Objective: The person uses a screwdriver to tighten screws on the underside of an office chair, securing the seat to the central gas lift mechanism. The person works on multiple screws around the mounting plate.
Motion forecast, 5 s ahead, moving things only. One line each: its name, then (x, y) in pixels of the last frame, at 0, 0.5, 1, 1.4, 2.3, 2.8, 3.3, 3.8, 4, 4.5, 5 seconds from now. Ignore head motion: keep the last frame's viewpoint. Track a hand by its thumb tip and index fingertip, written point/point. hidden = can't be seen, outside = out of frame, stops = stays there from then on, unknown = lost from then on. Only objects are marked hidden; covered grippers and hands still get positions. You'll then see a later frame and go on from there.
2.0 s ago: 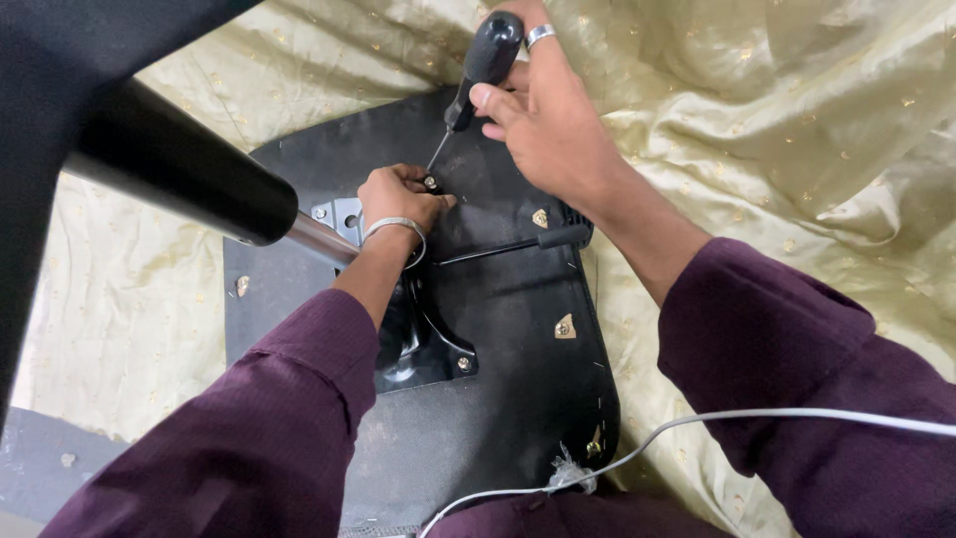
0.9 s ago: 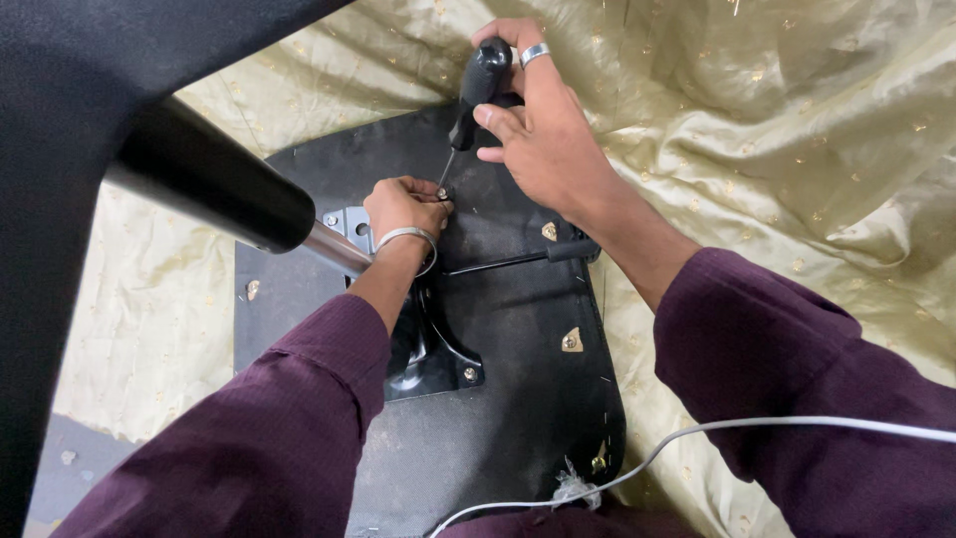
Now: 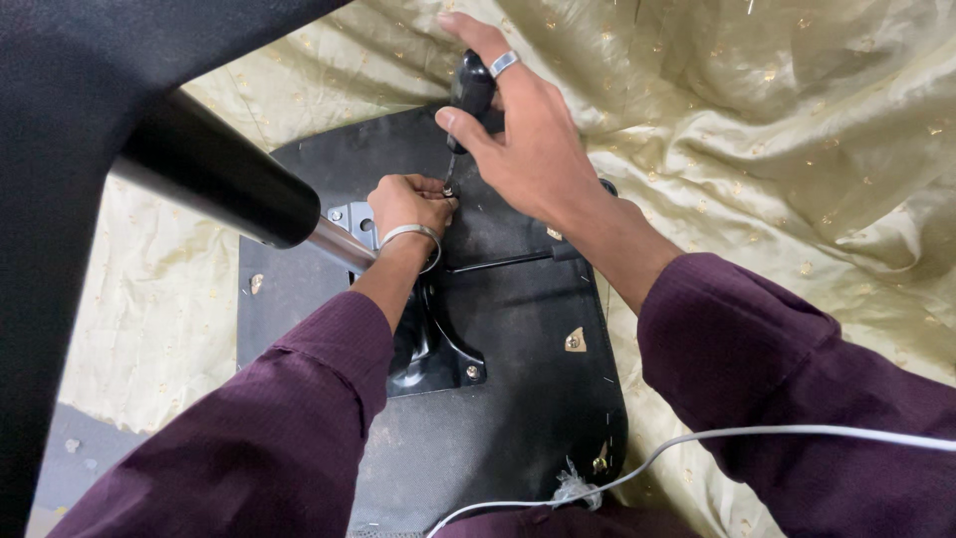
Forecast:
black-handled screwdriver: (468, 102) (435, 120) (384, 110) (378, 123) (384, 111) (367, 130) (367, 121) (359, 147) (364, 136) (354, 116) (380, 109)
left hand: (451, 200)/(440, 191) (444, 202)/(432, 188) (445, 197)/(434, 186) (442, 190)/(437, 193) (440, 197)/(439, 189) (437, 185)/(429, 194) (435, 198)/(434, 198) (428, 210)/(432, 200) (430, 212)/(433, 199) (434, 207)/(429, 190) (449, 203)/(443, 192)
right hand: (455, 116)/(461, 23) (440, 109)/(393, 46) (391, 123)/(355, 81) (380, 140)/(345, 95) (380, 131)/(356, 83) (362, 156)/(338, 106) (365, 142)/(342, 98) (366, 159)/(344, 126) (360, 149)/(354, 122) (351, 134)/(354, 99) (374, 133)/(347, 77)

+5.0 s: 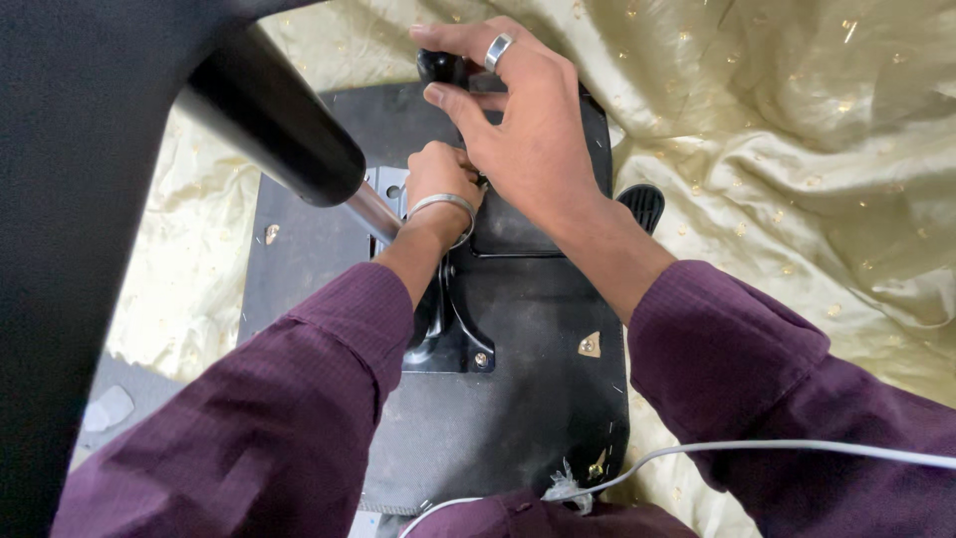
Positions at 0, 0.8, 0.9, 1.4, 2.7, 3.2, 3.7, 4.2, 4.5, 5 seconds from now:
black-handled screwdriver: (444, 70) (510, 83) (521, 90) (508, 53) (504, 56) (495, 67) (487, 94) (486, 83) (513, 74) (509, 65)
left hand: (480, 183)/(476, 171) (487, 180)/(486, 164) (488, 181)/(489, 163) (491, 181)/(493, 165) (484, 171)/(499, 159) (492, 174)/(488, 163) (503, 142)/(475, 144) (492, 170)/(484, 165) (492, 176)/(489, 166) (485, 179)/(494, 162)
right hand: (432, 94)/(418, 29) (510, 68)/(498, 12) (518, 67)/(505, 12) (493, 66)/(480, 5) (508, 65)/outside (483, 82)/(468, 21) (467, 106)/(452, 56) (476, 104)/(465, 39) (483, 97)/(504, 47) (485, 87)/(489, 33)

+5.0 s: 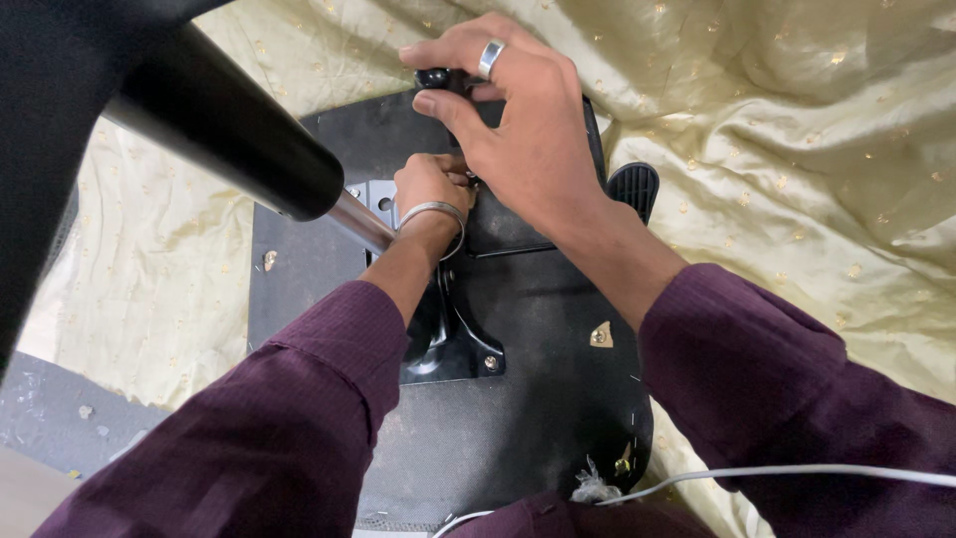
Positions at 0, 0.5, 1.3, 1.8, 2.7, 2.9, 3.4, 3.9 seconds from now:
black-handled screwdriver: (442, 81) (446, 88) (467, 125) (469, 118) (466, 102) (471, 106) (460, 115) (447, 88)
right hand: (424, 106)/(414, 54) (427, 109)/(406, 55) (446, 81)/(415, 32) (443, 85)/(433, 30) (456, 69)/(450, 22) (460, 72)/(453, 25) (450, 81)/(438, 35) (432, 98)/(416, 40)

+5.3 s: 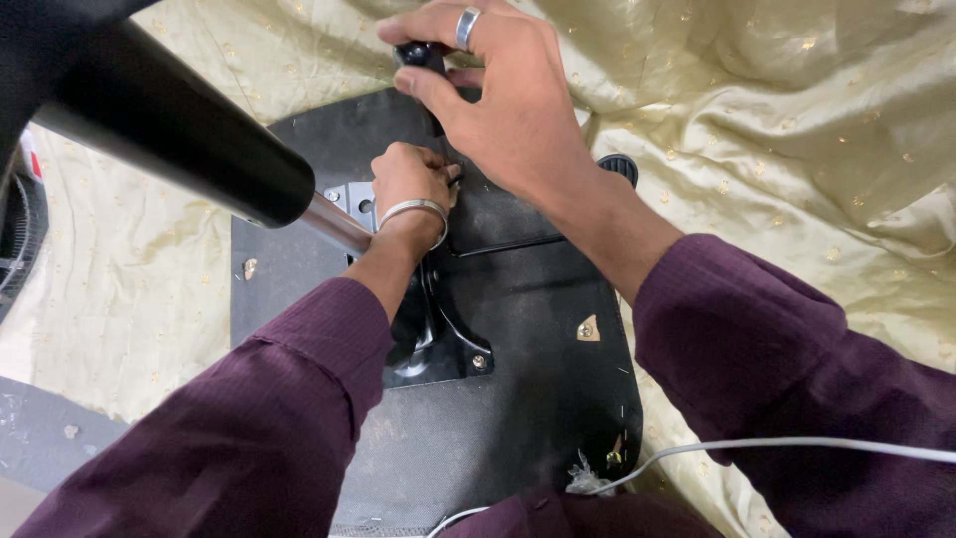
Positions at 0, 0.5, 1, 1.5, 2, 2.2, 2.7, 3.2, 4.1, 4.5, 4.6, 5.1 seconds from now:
black-handled screwdriver: (423, 63) (433, 41) (440, 84) (438, 82) (449, 79) (477, 70) (456, 83) (454, 84) (465, 93) (458, 89) (452, 88) (445, 89)
right hand: (413, 73)/(386, 27) (405, 54)/outside (436, 56)/(413, 12) (417, 98)/(429, 51) (425, 96)/(447, 45) (433, 92)/(472, 39) (452, 94)/(428, 33) (466, 80)/(429, 35) (484, 76)/(452, 32) (469, 77)/(442, 35) (461, 77)/(434, 29) (455, 85)/(424, 39)

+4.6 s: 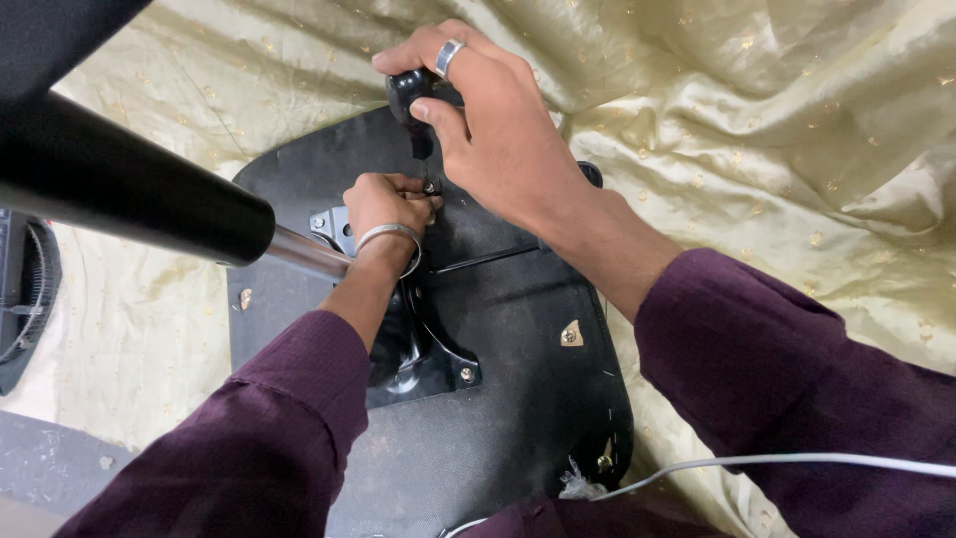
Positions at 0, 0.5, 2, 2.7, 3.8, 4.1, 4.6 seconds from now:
black-handled screwdriver: (412, 117) (406, 118) (417, 110) (424, 113) (387, 100) (384, 113) (404, 86)
right hand: (421, 106)/(388, 65) (416, 113)/(380, 75) (412, 123)/(391, 67) (436, 104)/(413, 53) (390, 116)/(358, 65) (376, 136)/(371, 85) (376, 103)/(401, 45)

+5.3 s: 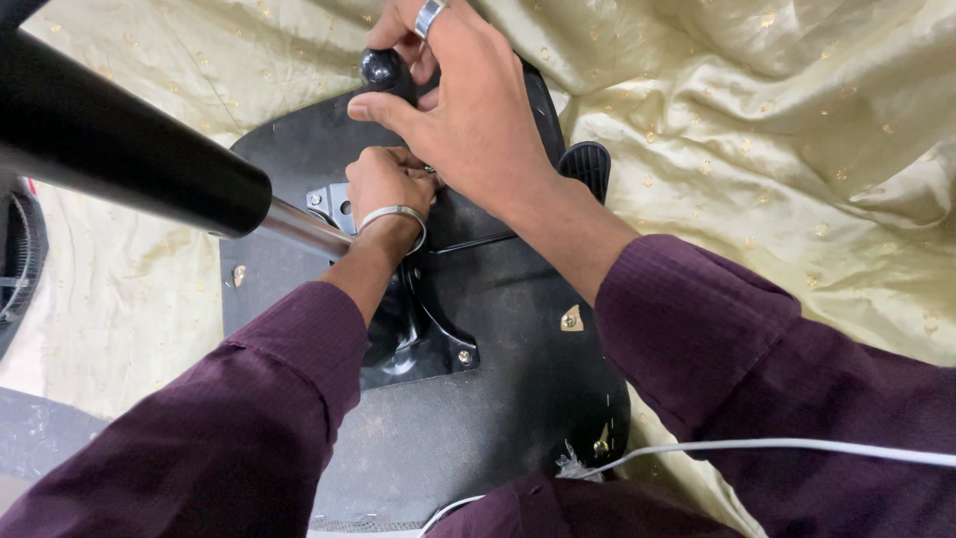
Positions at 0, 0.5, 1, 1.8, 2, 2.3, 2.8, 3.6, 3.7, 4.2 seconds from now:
black-handled screwdriver: (387, 76) (386, 75) (394, 64) (429, 69) (424, 76) (421, 80) (421, 83) (452, 70) (451, 72) (416, 75)
right hand: (359, 108)/(379, 46) (386, 96)/(355, 32) (367, 92)/(386, 36) (432, 60)/outside (433, 68)/(418, 9) (431, 72)/(412, 17) (427, 76)/(411, 24) (463, 63)/(461, 5) (462, 63)/(462, 5) (416, 71)/(397, 6)

